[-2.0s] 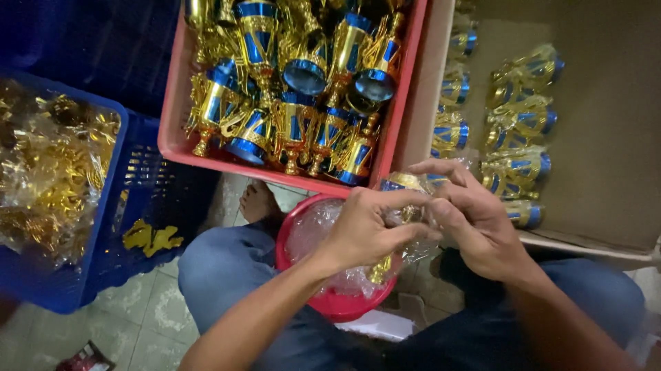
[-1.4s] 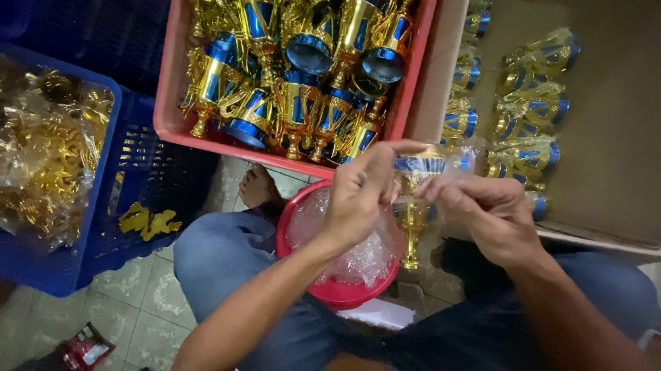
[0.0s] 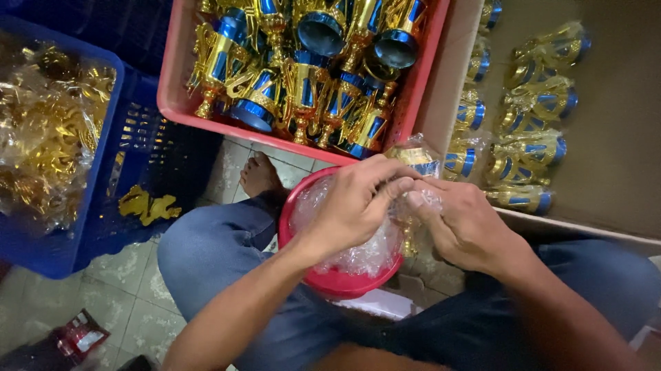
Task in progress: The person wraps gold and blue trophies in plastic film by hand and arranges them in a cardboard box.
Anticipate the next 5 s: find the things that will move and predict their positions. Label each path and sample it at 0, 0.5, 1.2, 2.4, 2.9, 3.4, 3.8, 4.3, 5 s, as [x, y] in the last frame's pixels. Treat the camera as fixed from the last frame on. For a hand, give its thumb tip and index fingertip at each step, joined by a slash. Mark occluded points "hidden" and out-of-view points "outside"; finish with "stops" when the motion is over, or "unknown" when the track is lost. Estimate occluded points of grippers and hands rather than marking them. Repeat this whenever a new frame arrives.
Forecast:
gold and blue trophy wrapped in plastic: [415, 191] [415, 193] [421, 184] [404, 184] [404, 188] [412, 197] [415, 190] [417, 176] [417, 191]
left hand: [414, 182]/[422, 180] [395, 184]/[410, 181] [423, 209]/[420, 189] [424, 199]/[416, 180] [432, 192]/[422, 185] [424, 190]/[420, 182] [411, 178]/[407, 180] [384, 154]/[369, 168] [419, 166]/[411, 169]
right hand: [416, 198]/[399, 197] [431, 176]/[438, 215] [435, 170]/[442, 215] [429, 180]/[421, 167] [445, 212]/[440, 207] [427, 203]/[426, 186] [430, 185]/[427, 172] [457, 188]/[445, 179] [414, 186]/[421, 179]

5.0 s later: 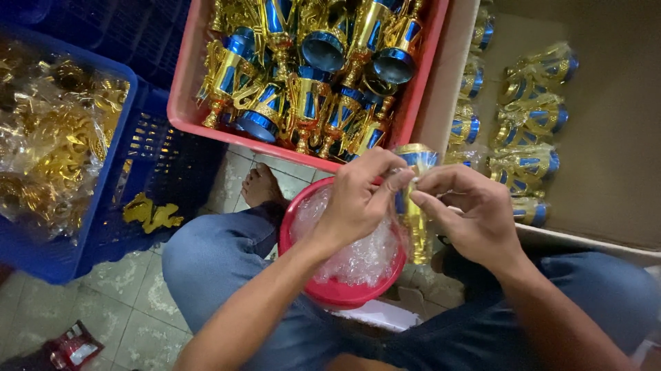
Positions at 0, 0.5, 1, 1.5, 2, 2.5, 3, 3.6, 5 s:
gold and blue trophy wrapped in plastic: [415, 198] [421, 203] [419, 199] [424, 200] [420, 208] [427, 213] [422, 207] [424, 190] [555, 50]
left hand: [416, 175]/[409, 177] [426, 189]/[430, 172] [425, 190]/[430, 187] [426, 177]/[425, 173] [422, 184]/[424, 182] [426, 181]/[419, 182] [414, 182]/[405, 191] [454, 222]/[451, 222] unknown
right hand: [412, 193]/[419, 187] [419, 189]/[420, 198] [439, 177]/[428, 190] [428, 177]/[423, 173] [427, 217]/[422, 195] [427, 191]/[437, 193] [429, 225]/[453, 193] [428, 223]/[443, 158] [548, 80]/[559, 10]

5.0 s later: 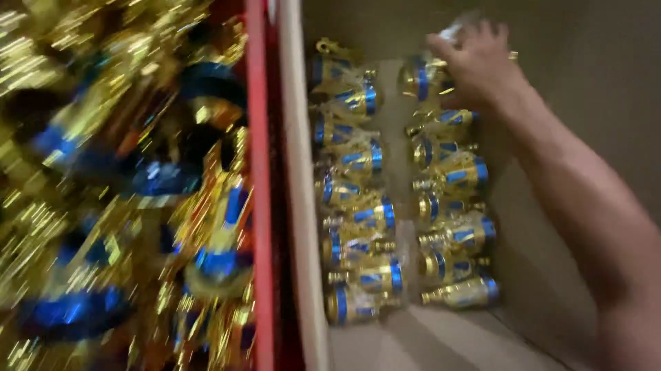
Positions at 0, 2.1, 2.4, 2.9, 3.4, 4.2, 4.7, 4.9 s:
gold and blue trophy wrapped in plastic: [439, 78] [403, 129] hidden hidden hidden hidden hidden hidden
clear plastic bag: hidden hidden hidden hidden [340, 296] [362, 316] [349, 336] [331, 332]
right hand: [443, 109]/[430, 41] [417, 167]/[417, 138] [375, 277]/[356, 238] [321, 295]/[321, 271] [363, 303]/[345, 287] [412, 243]/[411, 240] [364, 304]/[353, 300] [361, 318]/[361, 310]

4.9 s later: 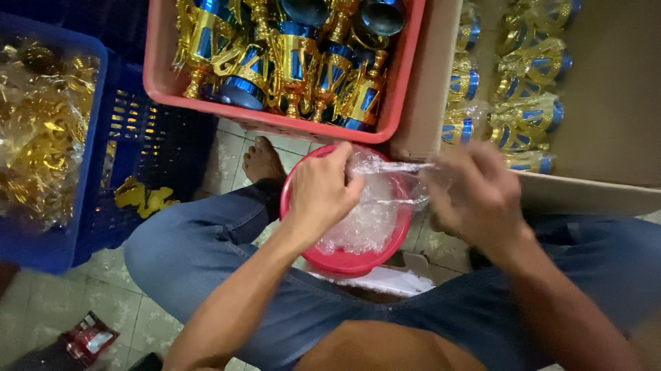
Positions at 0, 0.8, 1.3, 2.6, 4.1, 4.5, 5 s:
clear plastic bag: [393, 185] [410, 187] [398, 185] [403, 221] [381, 269] [418, 280] [459, 269]
gold and blue trophy: hidden hidden hidden outside [465, 149] [439, 187] [459, 159]
left hand: [359, 183]/[348, 175] [395, 239]/[377, 225] [380, 249]/[378, 262] [376, 231]/[385, 207] [389, 235]/[396, 228] [401, 227]/[399, 227] [428, 210]/[437, 198]
right hand: [427, 169]/[431, 159] [369, 167]/[386, 122] [382, 206]/[368, 178] [380, 49]/[420, 40] [518, 154]/[500, 156] [487, 200]/[503, 198] [536, 124]/[528, 99]

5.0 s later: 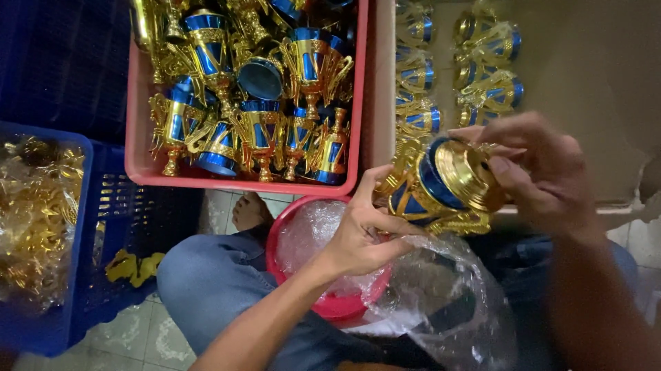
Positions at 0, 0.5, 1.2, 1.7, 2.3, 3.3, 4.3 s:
clear plastic bag: [449, 299] [454, 286] [447, 279] [444, 281] [444, 282] [407, 249] [378, 231]
gold and blue trophy: [439, 188] [429, 175] [431, 176] [431, 175] [426, 163] [590, 290] [393, 218]
left hand: [413, 243]/[418, 232] [413, 231]/[416, 218] [420, 236]/[418, 220] [418, 232]/[415, 220] [408, 227]/[409, 213] [359, 251]/[357, 231] [368, 213]/[367, 204]
right hand: [492, 157]/[481, 136] [461, 227]/[462, 129] [462, 214]/[461, 130] [457, 214]/[462, 133] [418, 219]/[453, 128] [586, 203]/[637, 172] [371, 246]/[367, 209]

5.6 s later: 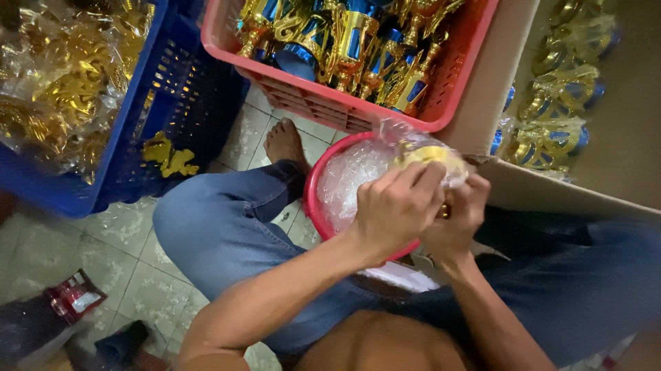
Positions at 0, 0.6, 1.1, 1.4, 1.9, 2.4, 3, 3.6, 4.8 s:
clear plastic bag: [426, 170] [470, 171] [512, 156] [509, 161] [492, 169] [495, 191] [427, 200] [402, 186] [385, 200]
gold and blue trophy: [430, 175] [453, 163] [501, 157] [488, 160] [465, 160] [465, 153] [380, 183] [371, 174] [376, 197]
left hand: [441, 188]/[437, 180] [467, 222]/[470, 221] [440, 207]/[438, 185] [446, 208]/[446, 219] [448, 198]/[439, 199] [463, 258]/[440, 256] [433, 208]/[418, 212] [397, 193]/[382, 193] [329, 189]/[330, 185]
right hand: [420, 191]/[444, 183] [495, 169]/[509, 154] [527, 186]/[552, 153] [537, 200]/[560, 182] [466, 173]/[536, 165] [449, 167]/[520, 156] [394, 188]/[407, 166] [413, 203]/[436, 197] [446, 219]/[462, 226]

